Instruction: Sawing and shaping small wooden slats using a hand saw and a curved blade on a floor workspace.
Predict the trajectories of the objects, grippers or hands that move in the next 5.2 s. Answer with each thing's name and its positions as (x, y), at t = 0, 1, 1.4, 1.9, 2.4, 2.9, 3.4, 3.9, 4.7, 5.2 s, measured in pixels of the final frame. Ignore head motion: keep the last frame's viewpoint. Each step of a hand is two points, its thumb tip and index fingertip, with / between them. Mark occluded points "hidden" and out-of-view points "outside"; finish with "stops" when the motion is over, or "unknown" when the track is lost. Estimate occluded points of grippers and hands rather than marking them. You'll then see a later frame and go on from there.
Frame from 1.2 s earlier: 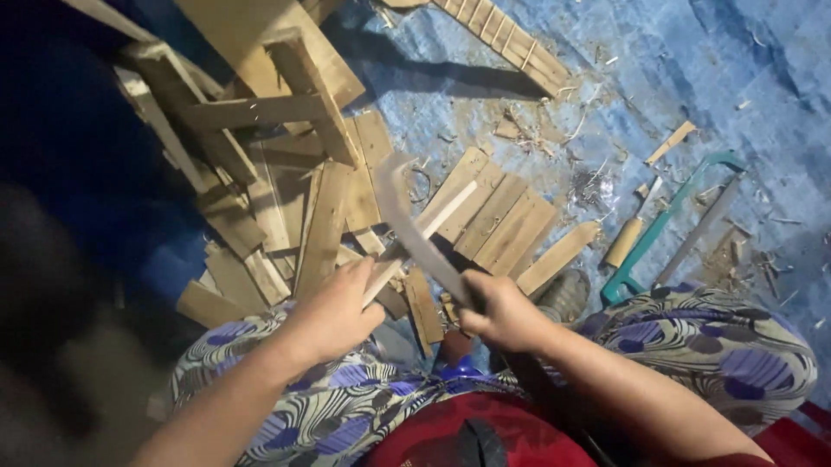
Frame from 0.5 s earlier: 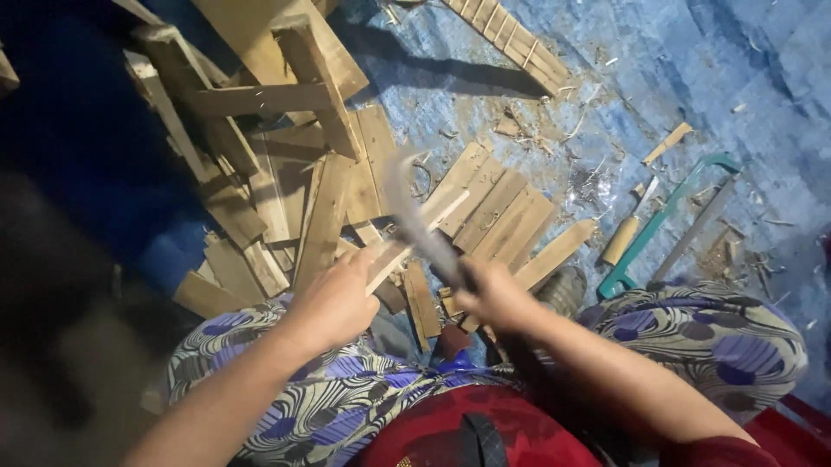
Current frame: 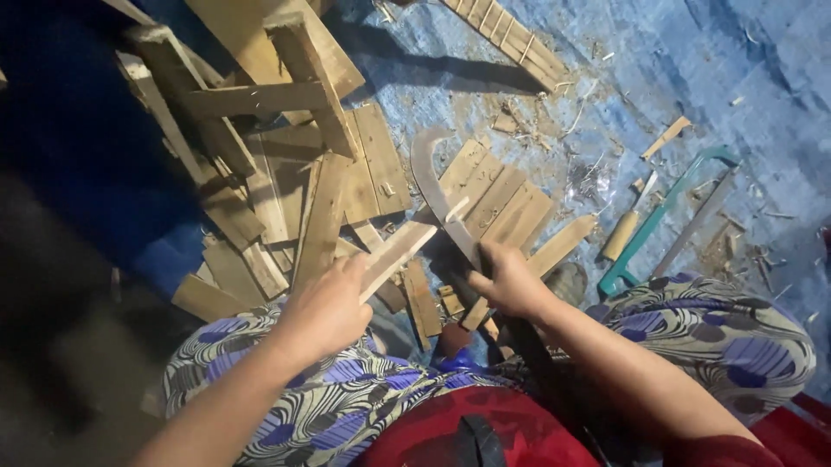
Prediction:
curved billhook blade with dark handle: (470, 249) (438, 276) (454, 265) (418, 306) (459, 256) (426, 277) (460, 250) (423, 286) (518, 240) (477, 252)
pale wooden slat: (387, 262) (380, 273) (389, 275) (394, 272) (384, 285) (389, 277) (377, 275) (376, 284) (293, 301) (336, 299)
left hand: (356, 304)/(363, 271) (368, 312)/(374, 292) (371, 320)/(384, 289) (380, 314)/(377, 311) (369, 327)/(378, 289) (372, 314)/(380, 282) (370, 306)/(385, 297) (373, 305)/(384, 299) (367, 276)/(354, 232) (315, 359)/(349, 271)
right hand: (470, 277)/(475, 258) (449, 315)/(454, 299) (457, 302)/(457, 281) (436, 340)/(435, 316) (460, 287)/(465, 269) (448, 313)/(440, 292) (468, 279)/(463, 273) (440, 322)/(441, 313) (515, 275)/(477, 226) (481, 293)/(454, 243)

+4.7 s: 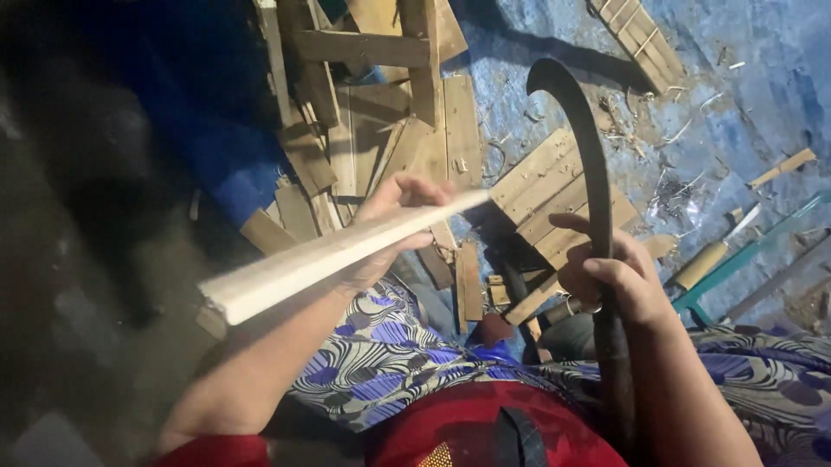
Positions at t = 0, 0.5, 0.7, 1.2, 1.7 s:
curved billhook blade with dark handle: (601, 236) (550, 242) (553, 258) (597, 227) (504, 246)
pale wooden slat: (364, 246) (411, 251) (419, 275) (464, 201) (466, 188)
left hand: (440, 238)/(434, 192) (382, 303)/(426, 228) (334, 287)/(408, 269) (319, 188)/(414, 149) (396, 178)/(417, 164)
right hand: (590, 271)/(557, 214) (546, 283)/(526, 227) (564, 271)/(519, 250) (603, 243)/(577, 192) (505, 270)/(564, 196)

